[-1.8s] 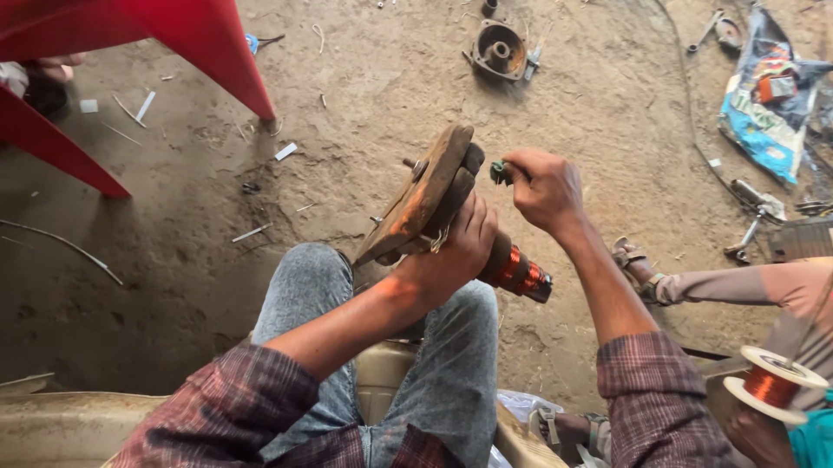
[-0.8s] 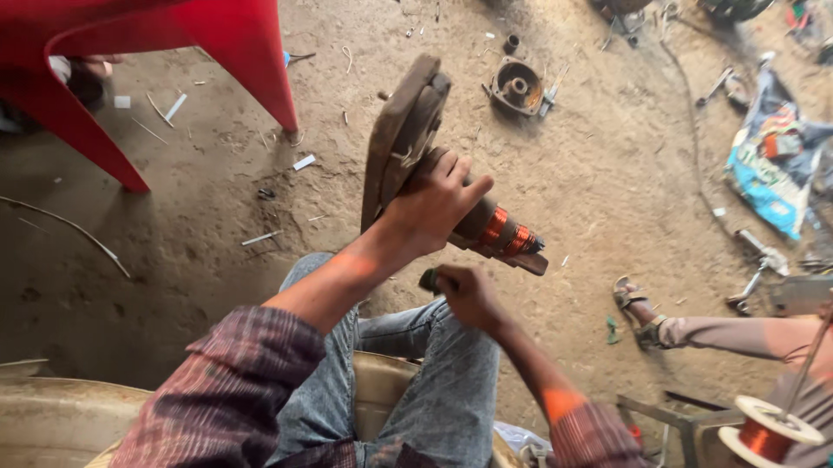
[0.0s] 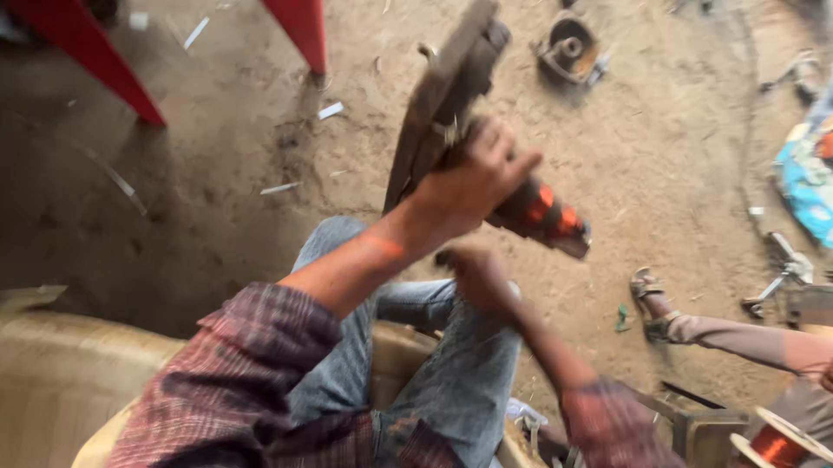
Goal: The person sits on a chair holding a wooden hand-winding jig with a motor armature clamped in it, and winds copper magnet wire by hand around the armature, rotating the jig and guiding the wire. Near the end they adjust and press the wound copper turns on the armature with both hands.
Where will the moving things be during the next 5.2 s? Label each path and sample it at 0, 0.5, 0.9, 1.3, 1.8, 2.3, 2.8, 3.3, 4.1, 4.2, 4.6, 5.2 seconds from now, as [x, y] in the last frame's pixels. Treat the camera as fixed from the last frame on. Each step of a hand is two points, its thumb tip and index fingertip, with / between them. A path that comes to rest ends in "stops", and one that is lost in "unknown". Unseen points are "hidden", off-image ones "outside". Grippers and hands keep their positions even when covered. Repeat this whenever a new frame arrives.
wooden winding jig with copper coils: [469, 149] [477, 165] [475, 123] [487, 169] [449, 113] [450, 145] [481, 166] [459, 127] [482, 177] [494, 189] [502, 212] [493, 119]
small green cloth pad: [445, 259] [535, 167] [459, 236] [614, 147] [437, 286] [506, 201] [577, 114] [523, 175] [444, 265] [453, 278] [587, 167] [497, 214]
left hand: [494, 185]/[527, 152] [488, 215]/[531, 194] [487, 174]/[529, 133] [502, 203]/[529, 168] [470, 150]/[497, 110] [467, 184]/[503, 141] [504, 199]/[526, 162] [526, 169]/[559, 98] [536, 72]/[552, 63] [555, 88]/[555, 84] [553, 129]/[565, 115] outside
right hand: [454, 263]/[443, 255] [536, 165]/[526, 153] [470, 237]/[467, 236] [638, 154]/[623, 150] [470, 295]/[452, 286] [460, 251]/[447, 242] [596, 109]/[576, 99] [469, 226]/[460, 224] [452, 269]/[450, 262] [470, 280]/[468, 272] [595, 148]/[592, 141] [504, 216]/[500, 220]

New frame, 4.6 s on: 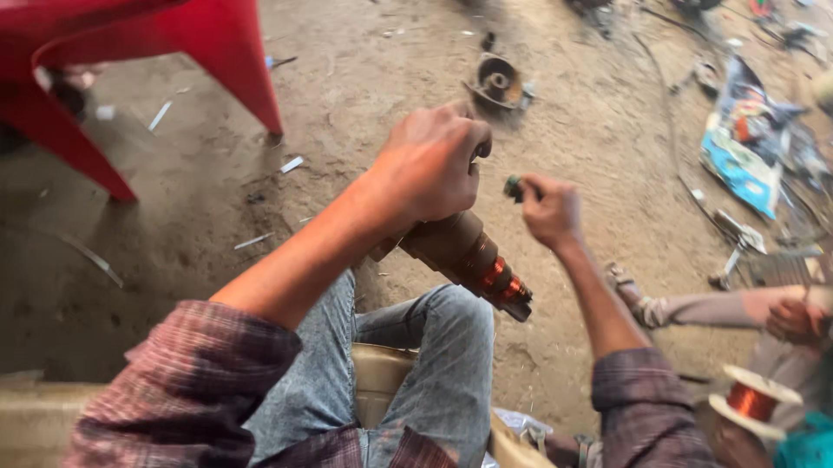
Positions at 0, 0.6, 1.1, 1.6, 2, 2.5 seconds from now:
wooden winding jig with copper coils: [442, 237] [423, 165] [407, 188] [422, 201] [417, 181] [401, 178]
small green cloth pad: [514, 189] [447, 240] [477, 189] [505, 142] [505, 171] [419, 263]
left hand: [467, 166]/[474, 154] [425, 72]/[428, 66] [416, 103]/[418, 93] [443, 116]/[449, 104] [441, 82]/[439, 74] [414, 82]/[412, 74]
right hand: [516, 172]/[513, 167] [453, 240]/[450, 244] [450, 214]/[444, 212] [513, 123]/[502, 125] [514, 180]/[499, 178] [443, 272]/[426, 264]

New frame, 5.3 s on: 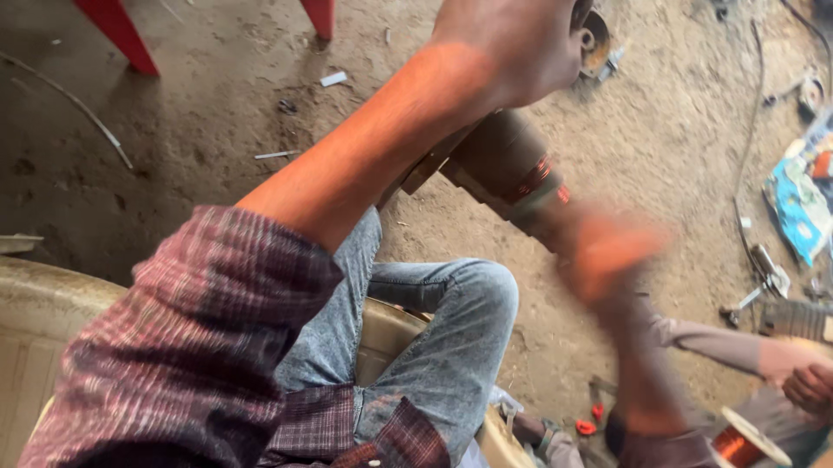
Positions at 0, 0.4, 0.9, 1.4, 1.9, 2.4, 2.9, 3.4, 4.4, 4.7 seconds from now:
wooden winding jig with copper coils: hidden [488, 154] [492, 166] [487, 152] [483, 137] [493, 137] [498, 165] [506, 159] [486, 164] [492, 163]
small green cloth pad: [534, 208] [462, 232] [579, 132] [596, 143] [447, 247] [468, 213] [596, 124] [595, 181] [511, 227] [490, 239]
right hand: [562, 216]/[548, 210] [474, 227]/[466, 225] [590, 126]/[577, 121] [616, 146]/[594, 145] [478, 253]/[463, 242] [475, 214]/[470, 206] [611, 122]/[595, 125] [617, 193]/[601, 188] [516, 174]/[505, 166] [516, 249]/[508, 238]

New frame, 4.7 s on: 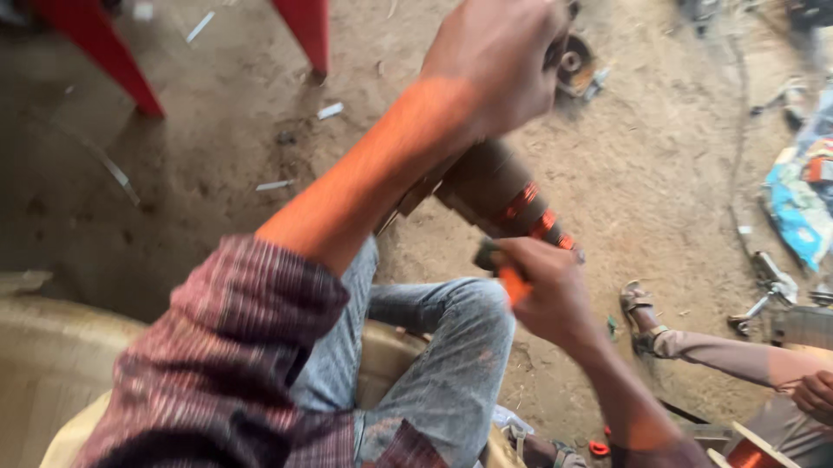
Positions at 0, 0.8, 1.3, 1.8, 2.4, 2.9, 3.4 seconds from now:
wooden winding jig with copper coils: [482, 179] [497, 174] [490, 170] [492, 200] [500, 201] [506, 188] [482, 192]
small green cloth pad: [487, 255] [619, 143] [471, 258] [551, 174] [620, 143] [535, 257] [472, 245]
left hand: [540, 67]/[542, 53] [566, 65]/[562, 61] [568, 63]/[558, 51] [557, 92]/[561, 89] [575, 93]/[569, 85] [568, 89]/[566, 69] [538, 79]/[536, 65]
right hand: [514, 264]/[505, 253] [625, 163]/[607, 157] [480, 261]/[478, 257] [557, 160]/[547, 162] [637, 134]/[620, 132] [559, 271]/[544, 261] [483, 251]/[463, 237]

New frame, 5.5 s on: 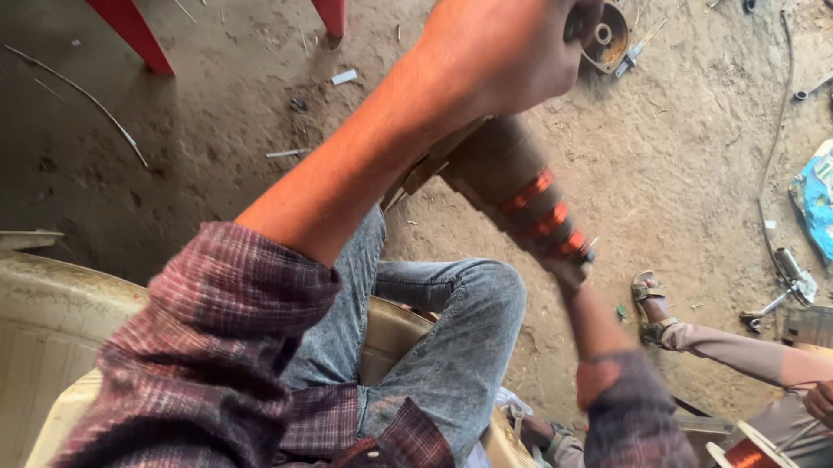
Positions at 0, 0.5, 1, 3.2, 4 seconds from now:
wooden winding jig with copper coils: [495, 160] [521, 193] hidden [672, 75] [679, 102]
small green cloth pad: hidden [686, 148] [520, 253] [649, 204] [714, 186]
left hand: [568, 40]/[573, 29] [624, 73]/[634, 58] unknown
right hand: [495, 182]/[501, 175] [689, 146]/[661, 146] [539, 259]/[529, 243] [672, 217]/[663, 199] [752, 186]/[724, 173]

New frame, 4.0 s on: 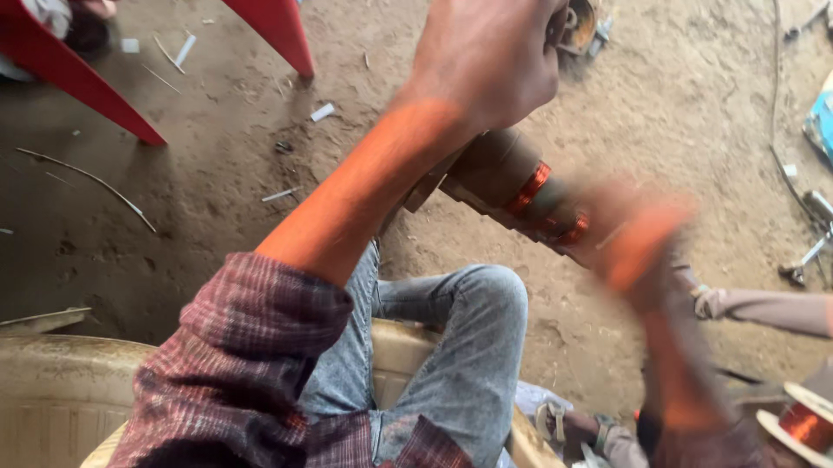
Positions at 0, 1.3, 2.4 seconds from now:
wooden winding jig with copper coils: [492, 166] [465, 133] [440, 183]
small green cloth pad: [553, 212] [449, 256] [559, 112]
left hand: [540, 51]/[542, 37] [486, 10]/outside [469, 81]/[475, 63]
right hand: [579, 207]/[556, 202] [479, 266]/[463, 258] [578, 111]/[569, 93]

